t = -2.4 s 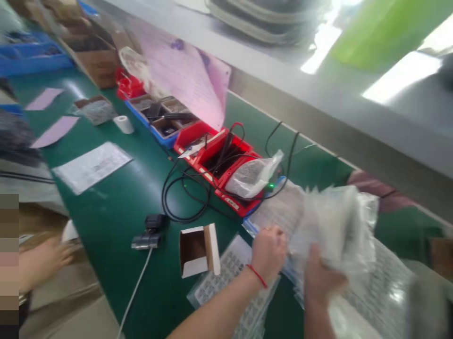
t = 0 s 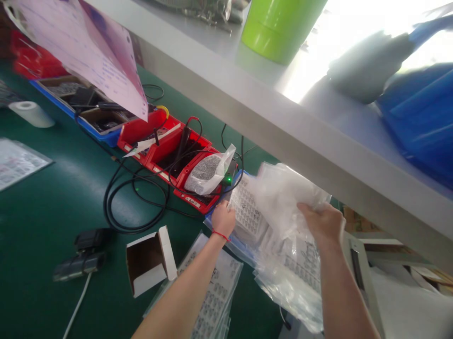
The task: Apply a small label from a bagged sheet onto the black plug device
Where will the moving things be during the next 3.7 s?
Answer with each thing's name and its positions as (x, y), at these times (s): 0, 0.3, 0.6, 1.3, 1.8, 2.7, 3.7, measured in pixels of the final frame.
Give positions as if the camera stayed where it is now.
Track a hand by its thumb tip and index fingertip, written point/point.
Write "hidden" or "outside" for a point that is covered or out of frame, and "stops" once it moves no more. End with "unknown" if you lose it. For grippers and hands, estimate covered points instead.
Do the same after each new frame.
bunch of bagged label sheets: (289, 200) (275, 200) (267, 197) (290, 208) (290, 209) (289, 214) (248, 206)
left hand: (230, 209)/(232, 209) (247, 212)/(250, 213) (262, 213)/(265, 207) (233, 213)/(228, 199) (259, 227)/(266, 226) (246, 217)/(250, 218) (222, 202)/(236, 203)
right hand: (302, 203)/(308, 208) (282, 210)/(291, 214) (258, 222)/(269, 216) (282, 221)/(289, 230) (281, 223)/(284, 230) (286, 221)/(287, 230) (241, 243)/(245, 225)

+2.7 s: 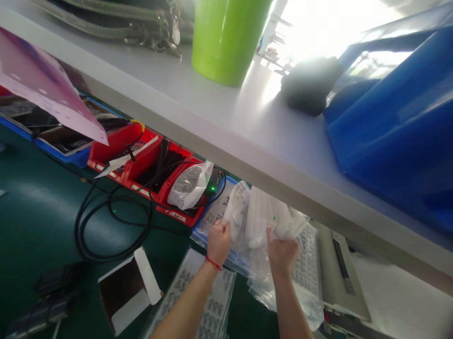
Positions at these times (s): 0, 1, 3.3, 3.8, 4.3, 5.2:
bunch of bagged label sheets: (273, 218) (235, 216) (263, 225) stops
bunch of bagged label sheets: (301, 271) (301, 271) hidden (325, 247) (287, 236) (282, 238)
left hand: (234, 226)/(238, 226) (207, 215)/(222, 212) unknown
right hand: (271, 225)/(274, 233) (230, 255)/(233, 234) (338, 287)/(324, 279) (329, 269)/(328, 261) (333, 280)/(330, 268) (349, 287)/(332, 281)

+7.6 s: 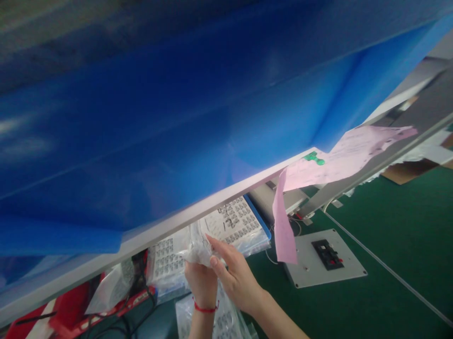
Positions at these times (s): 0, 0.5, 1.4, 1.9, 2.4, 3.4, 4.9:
left hand: (208, 252)/(207, 249) (204, 250)/(202, 241) (204, 250)/(202, 241) (207, 251)/(206, 245) (211, 246)/(205, 244) (206, 248)/(198, 239) (217, 242)/(199, 235)
right hand: (209, 261)/(203, 240) (253, 229)/(256, 224) unknown

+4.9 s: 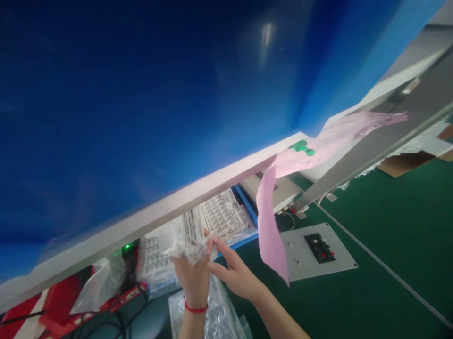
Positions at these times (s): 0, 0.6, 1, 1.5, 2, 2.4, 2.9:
left hand: (206, 239)/(188, 232) (198, 239)/(180, 233) (200, 239)/(179, 234) unknown
right hand: (204, 265)/(199, 241) (241, 219)/(240, 221) unknown

